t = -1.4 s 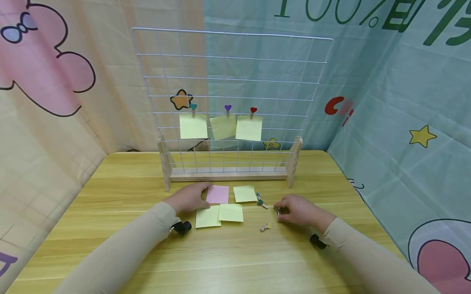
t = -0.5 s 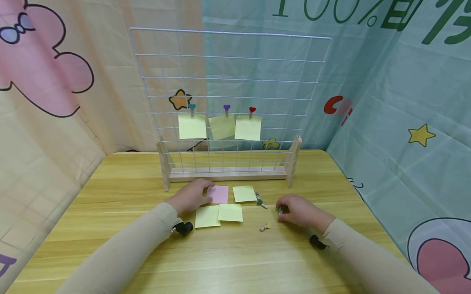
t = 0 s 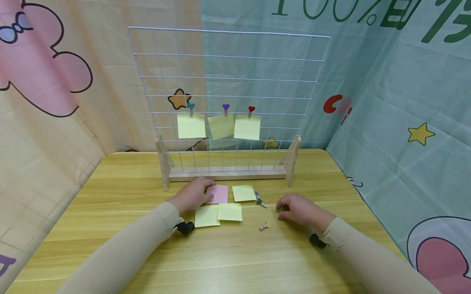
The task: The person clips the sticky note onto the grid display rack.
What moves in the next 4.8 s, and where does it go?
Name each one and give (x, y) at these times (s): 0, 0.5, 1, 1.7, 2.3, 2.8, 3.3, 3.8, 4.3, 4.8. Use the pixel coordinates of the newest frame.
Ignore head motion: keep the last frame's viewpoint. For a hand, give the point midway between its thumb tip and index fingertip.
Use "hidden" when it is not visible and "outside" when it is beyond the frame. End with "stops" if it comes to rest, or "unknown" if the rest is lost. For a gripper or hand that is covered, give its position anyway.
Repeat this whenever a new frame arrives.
pink sticky note: (217, 194) (219, 195) (220, 193) (216, 188) (213, 184) (216, 181) (223, 177) (231, 170) (244, 155) (253, 145)
teal heart clothespin: (280, 210) (280, 211) (279, 210) (279, 207) (280, 203) (280, 198) (280, 190) (282, 182) (284, 168) (285, 152)
left hand: (213, 191) (214, 189) (214, 190) (211, 184) (209, 178) (211, 176) (218, 173) (225, 165) (236, 153) (246, 140)
right hand: (277, 215) (277, 214) (278, 212) (278, 210) (277, 206) (279, 200) (278, 193) (282, 183) (284, 167) (286, 152)

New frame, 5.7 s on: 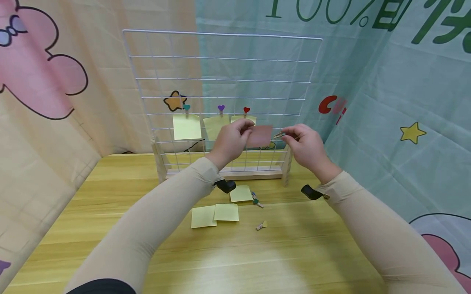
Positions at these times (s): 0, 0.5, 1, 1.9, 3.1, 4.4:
pink sticky note: (259, 136) (263, 131) (263, 128) stops
teal heart clothespin: (280, 135) (279, 123) (278, 116) (276, 113) stops
left hand: (253, 128) (254, 121) (255, 119) stops
right hand: (281, 135) (280, 122) (279, 115) (276, 112) (274, 111) (271, 109)

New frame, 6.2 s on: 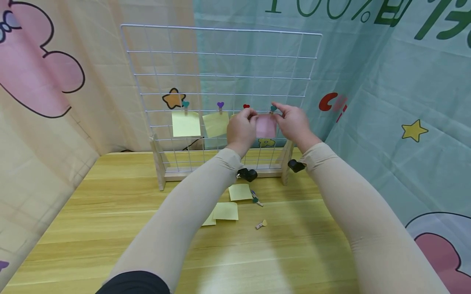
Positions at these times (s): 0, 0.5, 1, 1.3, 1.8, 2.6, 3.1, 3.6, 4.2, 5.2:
left hand: (257, 115) (256, 115) (256, 115) (256, 115) (252, 118) (229, 143) (213, 164) (199, 183) (193, 198) (193, 210)
right hand: (271, 107) (271, 108) (271, 108) (271, 109) (270, 109) (271, 109) (273, 123) (267, 151) (265, 169) unknown

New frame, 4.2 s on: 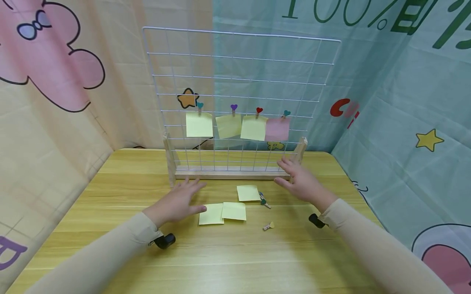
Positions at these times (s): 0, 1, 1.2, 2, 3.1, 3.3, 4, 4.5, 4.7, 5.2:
left hand: (204, 196) (203, 208) (203, 210) unknown

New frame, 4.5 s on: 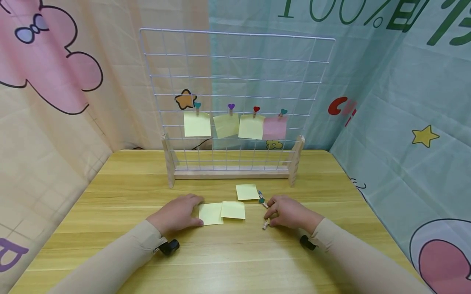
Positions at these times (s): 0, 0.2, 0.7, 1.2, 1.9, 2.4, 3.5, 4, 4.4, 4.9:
yellow sticky note: (210, 214) (210, 214) (210, 214) (211, 215) (210, 213) (211, 211) (211, 212) (208, 208) (204, 199) (205, 186)
yellow heart clothespin: (266, 224) (267, 224) (266, 223) (265, 224) (265, 222) (263, 216) (263, 203) (261, 199) (257, 193) (247, 181)
left hand: (201, 213) (202, 214) (203, 214) (204, 214) (204, 216) (203, 211) (203, 207) (199, 202) (198, 189) (196, 177)
right hand: (266, 224) (265, 226) (266, 225) (264, 223) (267, 226) (265, 220) (264, 205) (262, 200) (257, 193) (247, 182)

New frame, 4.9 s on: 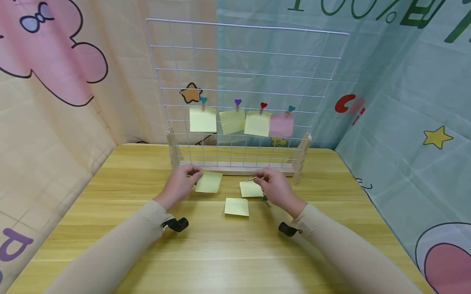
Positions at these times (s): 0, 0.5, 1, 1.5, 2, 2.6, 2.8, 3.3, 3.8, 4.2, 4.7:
yellow sticky note: (209, 182) (212, 169) (215, 162) (218, 157) stops
yellow heart clothespin: (252, 179) (241, 167) (234, 159) (230, 152) (228, 147) (225, 146) stops
left hand: (200, 174) (203, 163) (206, 156) (208, 152) (208, 150) stops
right hand: (252, 179) (240, 168) (234, 158) (230, 152) (227, 147) (225, 145) stops

